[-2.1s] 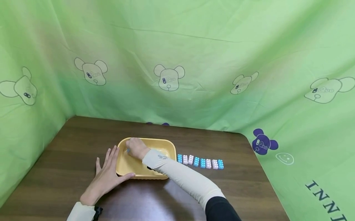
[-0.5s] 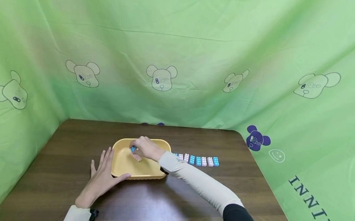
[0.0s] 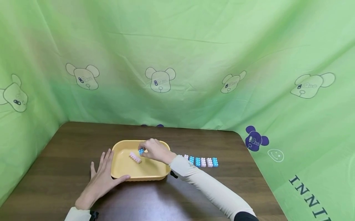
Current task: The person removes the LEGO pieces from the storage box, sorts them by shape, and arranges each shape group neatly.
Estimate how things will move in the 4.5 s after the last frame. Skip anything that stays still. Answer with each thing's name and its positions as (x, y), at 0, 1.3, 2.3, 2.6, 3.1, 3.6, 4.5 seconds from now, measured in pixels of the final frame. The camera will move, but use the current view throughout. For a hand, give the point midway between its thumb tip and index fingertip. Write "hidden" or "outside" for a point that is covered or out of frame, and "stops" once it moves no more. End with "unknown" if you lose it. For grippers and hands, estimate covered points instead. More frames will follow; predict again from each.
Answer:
small blue square LEGO brick: (141, 152) (170, 158) (187, 168) (187, 168) (187, 169) (187, 169) hidden
right hand: (149, 153) (177, 159) (196, 168) (195, 169) (194, 163) (177, 153) (155, 152)

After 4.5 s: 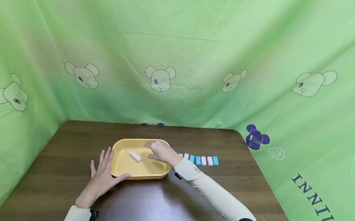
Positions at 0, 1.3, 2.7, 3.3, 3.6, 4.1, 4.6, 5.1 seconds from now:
long pink LEGO brick: (135, 157) (134, 155) (134, 153) (135, 154) (140, 154) (151, 158) (161, 159) (172, 161)
right hand: (155, 151) (142, 155) (142, 153) (141, 153) (148, 154) (159, 158) (169, 159) (178, 161)

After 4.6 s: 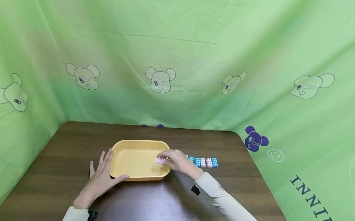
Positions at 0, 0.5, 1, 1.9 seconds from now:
long pink LEGO brick: (161, 160) (172, 162) (181, 169) (180, 177)
right hand: (169, 161) (178, 163) (189, 170) (187, 176)

